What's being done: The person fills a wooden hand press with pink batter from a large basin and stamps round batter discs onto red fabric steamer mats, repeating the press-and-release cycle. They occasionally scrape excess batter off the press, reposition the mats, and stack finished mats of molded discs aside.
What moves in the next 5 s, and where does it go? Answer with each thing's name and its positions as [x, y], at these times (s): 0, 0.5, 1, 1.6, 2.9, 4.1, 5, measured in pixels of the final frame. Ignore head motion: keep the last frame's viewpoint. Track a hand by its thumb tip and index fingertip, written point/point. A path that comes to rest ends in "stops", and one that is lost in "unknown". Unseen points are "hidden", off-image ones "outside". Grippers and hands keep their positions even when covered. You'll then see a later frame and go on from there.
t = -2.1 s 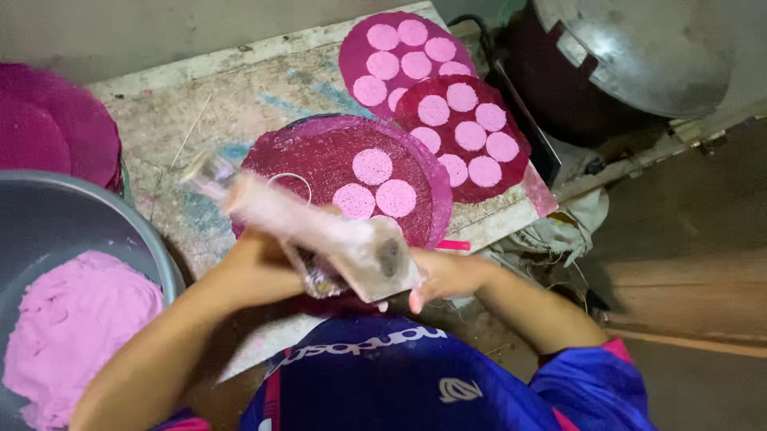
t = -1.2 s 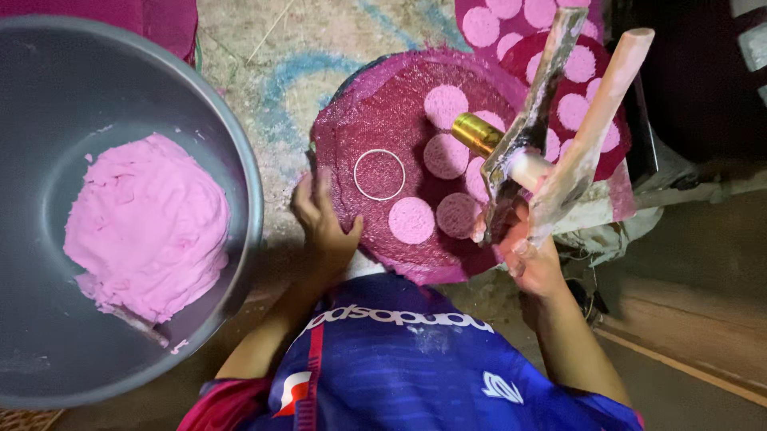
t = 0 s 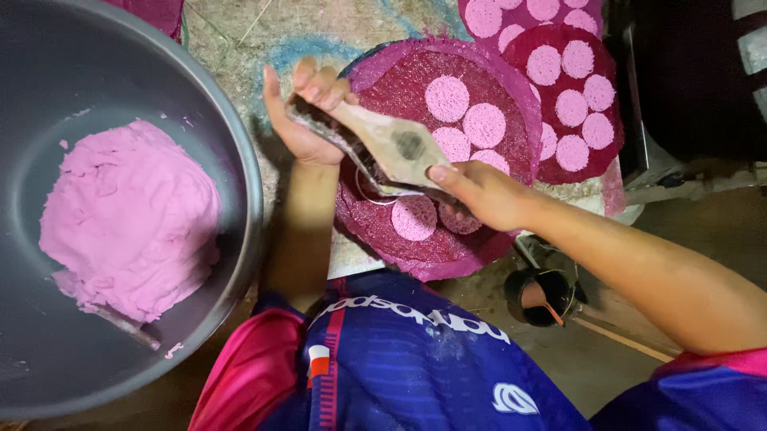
wooden hand press with brass nozzle: [389, 146] [401, 142] [401, 152] [387, 133] [529, 171] [334, 381] outside
white ring mold: [379, 182] [379, 182] [379, 182] [379, 182] [381, 179] [398, 112] [398, 112]
left hand: [266, 72]/[301, 90] [297, 66]/[321, 86] [295, 78]/[323, 96] [277, 58]/[315, 72] [383, 212]/[382, 137] [323, 386]/[345, 302] [2, 255]/[4, 234]
right hand: [438, 171]/[450, 208] [438, 164]/[449, 175] [438, 169]/[452, 204] [429, 157]/[432, 166] [544, 231]/[508, 195] [414, 418]/[402, 350] [104, 236]/[78, 208]

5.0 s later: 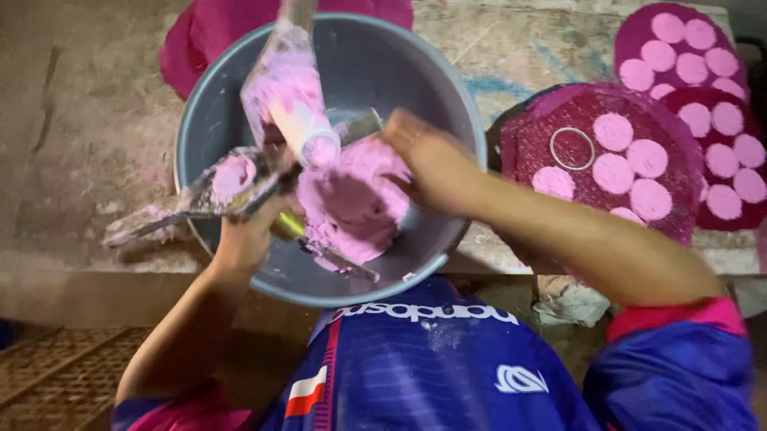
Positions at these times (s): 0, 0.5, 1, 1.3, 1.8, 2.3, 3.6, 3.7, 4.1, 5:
wooden hand press with brass nozzle: [258, 150] [224, 137] [339, 163] [289, 110] [280, 81] [290, 87] [299, 134] [231, 95] [414, 153] [657, 229]
thin batter scraper knife: [344, 262] [331, 223] [360, 181] [388, 142] [346, 107] [349, 108] [335, 162] [351, 160] [351, 180] [350, 219]
left hand: [290, 200]/[291, 186] [257, 149]/[237, 133] [344, 187]/[339, 147] [311, 142]/[302, 127] [301, 126]/[297, 114] [314, 117]/[274, 51] [299, 155]/[283, 114] [248, 121]/[234, 108] [375, 210]/[387, 192] [635, 269]/[641, 234]
right hand: [383, 191]/[377, 167] [388, 224]/[384, 220] [396, 211]/[388, 194] [441, 181]/[417, 139] [405, 168]/[388, 134] [391, 157]/[381, 133] [386, 188]/[382, 171] [411, 199]/[389, 177] [514, 128]/[439, 65] [715, 287]/[758, 213]

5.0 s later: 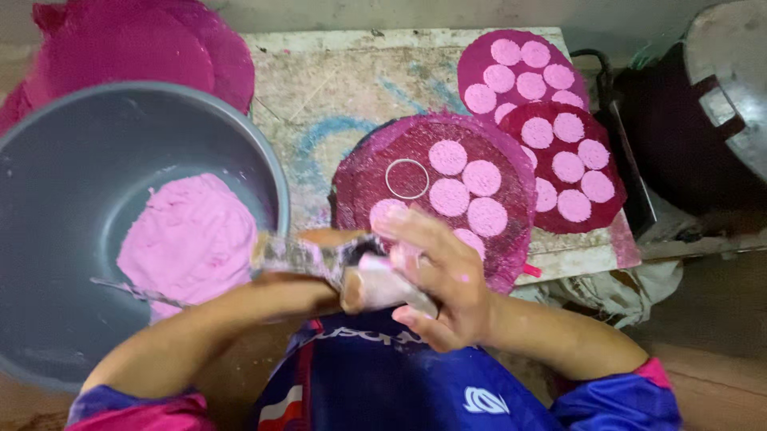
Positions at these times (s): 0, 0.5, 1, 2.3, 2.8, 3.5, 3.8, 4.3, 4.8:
wooden hand press with brass nozzle: [366, 273] [522, 217] [565, 255] [510, 248] [448, 241] [419, 201] [427, 206] [410, 193] [422, 193]
white ring mold: [406, 178] [406, 178] [406, 178] [408, 226] [406, 223] stops
left hand: [364, 311]/[383, 272] [369, 166]/[359, 132] [301, 159]/[290, 137] [407, 235]/[394, 183] [358, 186]/[394, 160] [350, 145]/[356, 142] [366, 151]/[372, 149] [352, 132]/[359, 131] [366, 133]/[376, 132]
right hand: [409, 324]/[407, 255] [505, 310]/[495, 222] [528, 335]/[520, 256] [505, 330]/[483, 272] [530, 306]/[501, 296] [465, 226]/[467, 273] [466, 226]/[465, 273] [446, 222]/[439, 242] [463, 217]/[456, 242]

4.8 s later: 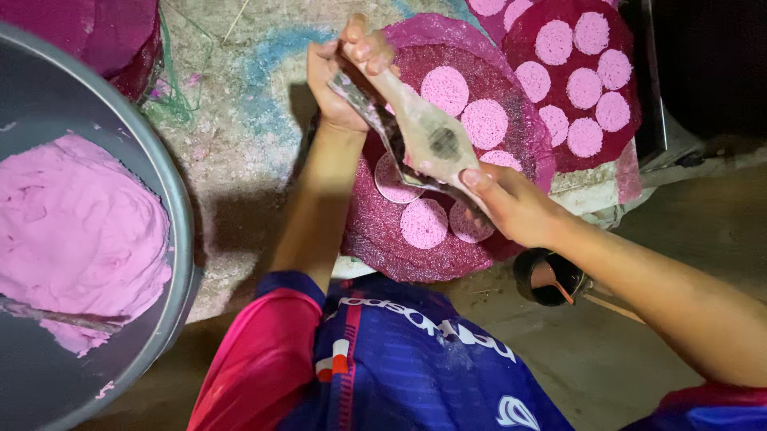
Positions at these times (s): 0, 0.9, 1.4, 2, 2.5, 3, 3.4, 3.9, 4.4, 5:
wooden hand press with brass nozzle: [422, 141] [563, 203] [520, 174] [198, 94] stops
white ring mold: [399, 178] [402, 175] [282, 217] [271, 251] [263, 245] stops
dark red mesh steamer mat: [440, 156] [440, 156] [440, 156] [440, 156] [438, 170] [436, 161] [458, 169] [591, 162] [616, 147] [586, 137]
left hand: [336, 48]/[352, 48] [393, 208]/[392, 125] [297, 242]/[254, 170] [292, 263]/[271, 226] [350, 204]/[344, 170] [350, 166]/[349, 135] [359, 161]/[363, 115] [492, 127]/[518, 74] [567, 98]/[592, 58] [327, 171]/[297, 146]
right hand: [474, 170]/[460, 193] [574, 273]/[530, 205] [514, 238]/[492, 190] [207, 152]/[245, 105] [506, 126]/[517, 111] [515, 132]/[522, 126] [533, 133]/[536, 130] [663, 144]/[661, 140] [674, 157]/[678, 151] [482, 170]/[471, 156]

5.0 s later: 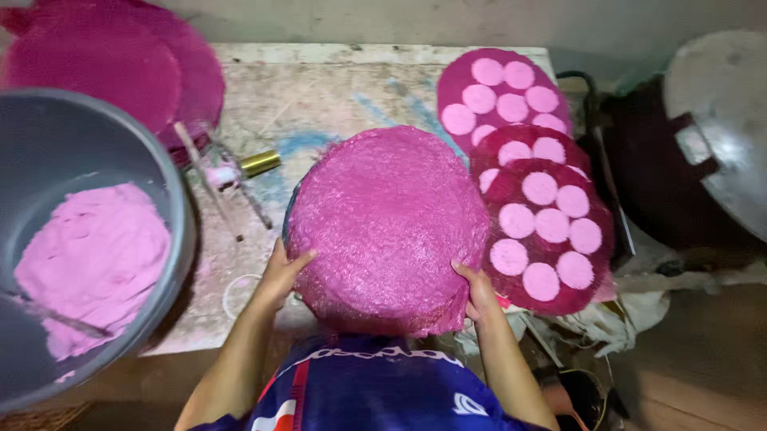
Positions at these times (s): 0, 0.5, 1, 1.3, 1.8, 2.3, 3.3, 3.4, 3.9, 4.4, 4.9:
wooden hand press with brass nozzle: [223, 176] [223, 176] [223, 176] [223, 176] [223, 176] [223, 176] [287, 125] [325, 140] [329, 225] [307, 212] [313, 198]
white ring mold: [244, 298] [244, 298] [244, 298] [244, 298] [255, 295] [254, 293] [309, 251] [322, 236] [310, 235] stops
stack of round magenta mats: [387, 230] [367, 198] [359, 203] [353, 203] [331, 208] stops
magenta mesh steamer mat: hidden [468, 222] [485, 222] [565, 201] [440, 160] [374, 193] stops
left hand: [313, 246]/[295, 225] [305, 250]/[297, 230] [312, 241]/[301, 218] [314, 248]/[300, 217] [273, 271]/[261, 250] [246, 282]/[231, 263] [292, 246]/[286, 242] [309, 229]/[302, 227] [224, 164]/[263, 159] [224, 169]/[243, 177] [227, 146]/[248, 156]
right hand: [454, 263]/[448, 250] [453, 239]/[489, 219] [548, 239]/[549, 239] [610, 173]/[614, 165] [533, 114]/[549, 87] [437, 166]/[453, 138] [312, 176]/[303, 161] [351, 196]/[342, 188] [384, 231]/[385, 276] [339, 218]/[370, 254] [343, 213]/[369, 227]

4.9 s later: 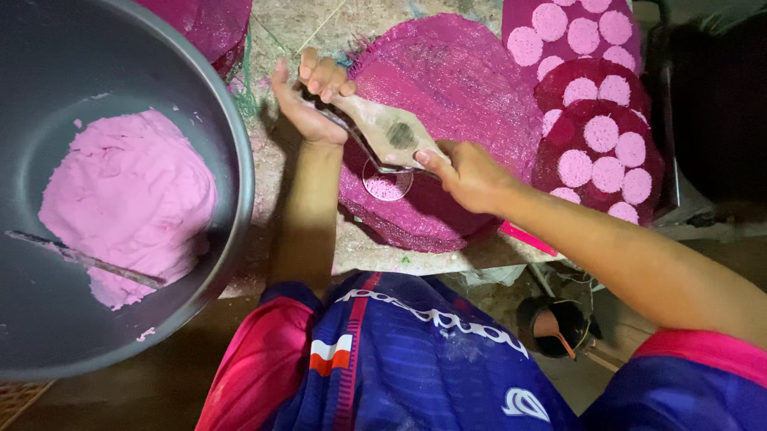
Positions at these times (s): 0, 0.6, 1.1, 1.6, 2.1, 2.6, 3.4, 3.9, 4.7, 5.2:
wooden hand press with brass nozzle: [386, 134] [390, 130] [416, 129] [567, 184] [498, 343] [387, 375] outside outside outside outside
white ring mold: [387, 177] [387, 177] [387, 177] [376, 129] [370, 107] stops
thin batter scraper knife: [86, 260] [86, 260] [86, 260] [86, 260] [86, 260] [86, 260] [64, 232] [105, 183] [168, 277] [40, 278]
left hand: [278, 61]/[304, 77] [290, 60]/[316, 75] [357, 125]/[355, 85] [382, 165]/[361, 80] [472, 313]/[476, 295] [298, 310]/[330, 296] outside outside outside [38, 259]/[26, 215]
right hand: [420, 153]/[436, 169] [430, 145]/[440, 169] [466, 179]/[445, 171] [570, 233]/[521, 223] [569, 315]/[575, 294] outside/[464, 389] [110, 242]/[110, 225] [99, 180]/[99, 171] [177, 275]/[179, 271] [48, 283]/[48, 263]

